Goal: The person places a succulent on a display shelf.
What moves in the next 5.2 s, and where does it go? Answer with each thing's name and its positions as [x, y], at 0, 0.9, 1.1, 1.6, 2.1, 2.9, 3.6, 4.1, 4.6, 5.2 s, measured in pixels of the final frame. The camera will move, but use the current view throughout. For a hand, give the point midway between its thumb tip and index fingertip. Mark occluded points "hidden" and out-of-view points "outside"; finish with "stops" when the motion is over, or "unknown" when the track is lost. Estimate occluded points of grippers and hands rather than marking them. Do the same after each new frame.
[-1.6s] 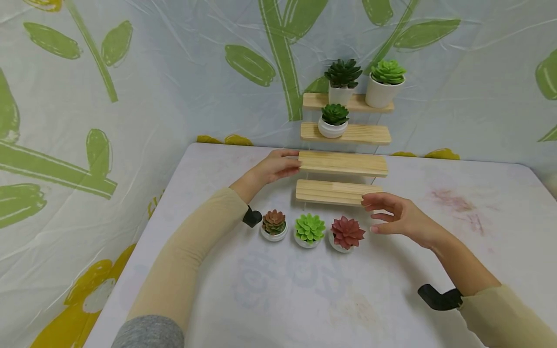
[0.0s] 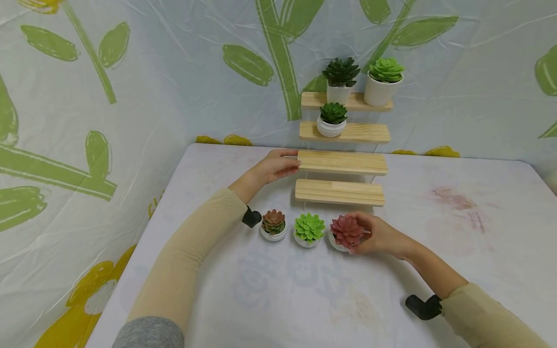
red succulent in round white pot: [346, 234] [346, 231] [348, 228] [355, 214] [363, 191] [374, 161] [372, 137] [370, 129] [369, 122] [368, 119]
right hand: [354, 237] [355, 235] [355, 231] [362, 217] [370, 195] [381, 165] [380, 140] [377, 128] [375, 121] [374, 119]

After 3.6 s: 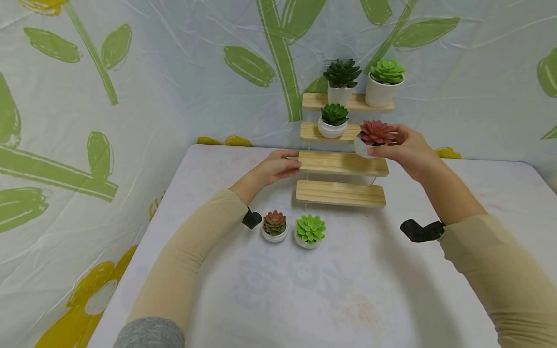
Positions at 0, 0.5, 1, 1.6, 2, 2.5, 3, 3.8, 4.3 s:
red succulent in round white pot: [373, 138] [371, 130] [370, 123] stops
right hand: [382, 141] [378, 129] [376, 122] [376, 120] [382, 120] [387, 138] [372, 168] [345, 215] [329, 229]

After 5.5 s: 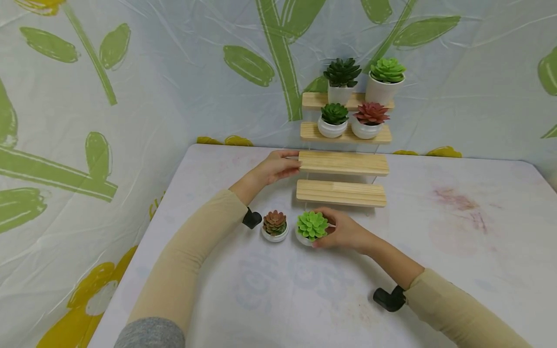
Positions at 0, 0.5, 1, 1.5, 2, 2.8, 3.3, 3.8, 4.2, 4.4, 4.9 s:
light green succulent in low round white pot: [312, 228] [314, 220] [319, 204] [324, 181] [326, 165] [330, 154] stops
right hand: [318, 231] [322, 222] [327, 206] [331, 182] [334, 166] [337, 155] [336, 154] [339, 154] [352, 157] [354, 163] [352, 187]

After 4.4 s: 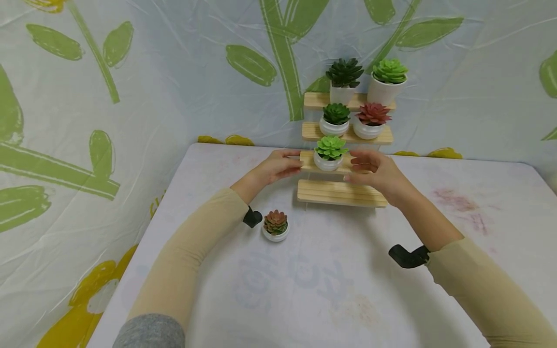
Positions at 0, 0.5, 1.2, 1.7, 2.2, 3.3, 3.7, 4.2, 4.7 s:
brownish-green succulent in round white pot: [276, 225] [276, 225] [276, 225] [276, 225] [276, 225] [276, 225] [276, 220] [285, 211] [304, 203]
right hand: [356, 164] [353, 187] [332, 214] [315, 223] [296, 223] [283, 226] [284, 220] [292, 212] [311, 204]

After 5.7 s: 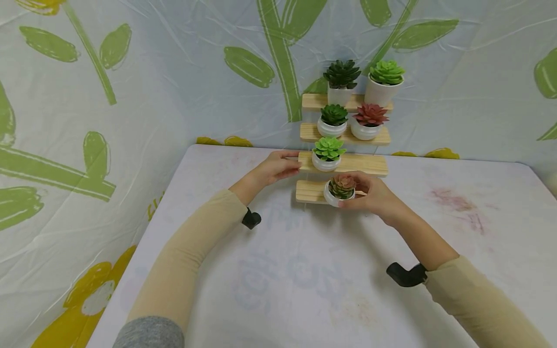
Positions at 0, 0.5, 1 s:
brownish-green succulent in round white pot: [340, 190] [359, 173] [360, 161]
right hand: [348, 190] [366, 173] [368, 160]

